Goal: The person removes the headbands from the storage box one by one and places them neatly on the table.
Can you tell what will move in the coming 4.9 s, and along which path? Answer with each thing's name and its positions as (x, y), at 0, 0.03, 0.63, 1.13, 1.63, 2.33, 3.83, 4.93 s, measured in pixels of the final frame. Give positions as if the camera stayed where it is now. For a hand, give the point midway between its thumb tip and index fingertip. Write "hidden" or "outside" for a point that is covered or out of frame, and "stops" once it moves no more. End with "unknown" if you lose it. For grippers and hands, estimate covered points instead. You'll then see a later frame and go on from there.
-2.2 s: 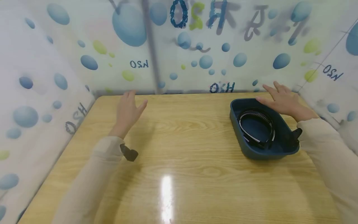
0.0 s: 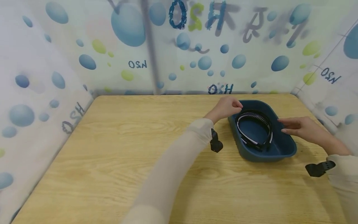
olive-brown toothed headband: (255, 127) (255, 127) (255, 127) (255, 127) (255, 127) (255, 125) (239, 111) (195, 113)
left hand: (239, 108) (239, 108) (245, 106) (247, 108) (245, 109) (245, 108) (229, 93) (187, 96)

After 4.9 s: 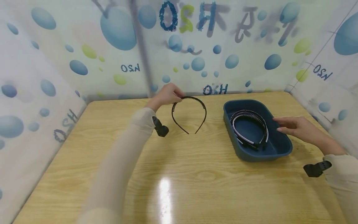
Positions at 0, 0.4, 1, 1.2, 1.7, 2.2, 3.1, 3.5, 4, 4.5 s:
olive-brown toothed headband: (189, 114) (170, 117) (145, 114) (138, 115) (129, 120) (125, 124) (128, 126) stops
left hand: (181, 98) (162, 101) (135, 100) (129, 101) (122, 107) (117, 111) (120, 115) (121, 114) (126, 107) (149, 99)

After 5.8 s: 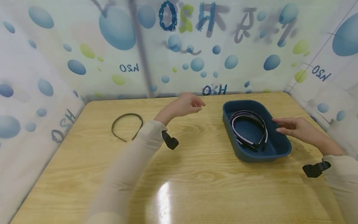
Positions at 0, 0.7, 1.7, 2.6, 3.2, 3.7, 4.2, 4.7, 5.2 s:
left hand: (201, 107) (222, 112) (237, 109) (238, 108) (240, 111) (239, 111) (240, 109) (239, 107) (239, 104)

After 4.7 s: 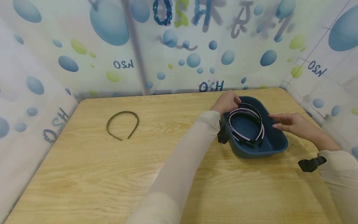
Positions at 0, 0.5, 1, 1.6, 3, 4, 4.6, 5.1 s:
black toothed headband: (244, 121) (244, 118) (245, 113) (234, 105) (190, 110) (164, 119) (157, 122) (155, 122)
left hand: (236, 104) (236, 100) (238, 94) (225, 85) (182, 93) (157, 102) (150, 106) (147, 106)

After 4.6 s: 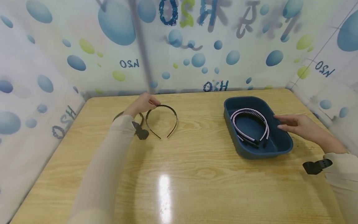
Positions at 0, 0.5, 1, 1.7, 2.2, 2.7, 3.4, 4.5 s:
left hand: (154, 105) (151, 105) (151, 106) (152, 106) (156, 103) (169, 98) (197, 102) (230, 108)

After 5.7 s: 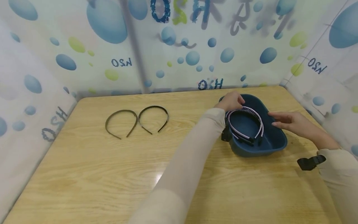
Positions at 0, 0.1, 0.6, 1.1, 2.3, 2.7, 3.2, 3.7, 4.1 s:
pale pink toothed headband: (246, 123) (246, 123) (246, 123) (246, 123) (247, 120) (249, 119) (251, 119) (254, 120) (257, 120)
left hand: (241, 105) (241, 106) (238, 108) (235, 110) (242, 103) (247, 101) (251, 101) (256, 103) (260, 103)

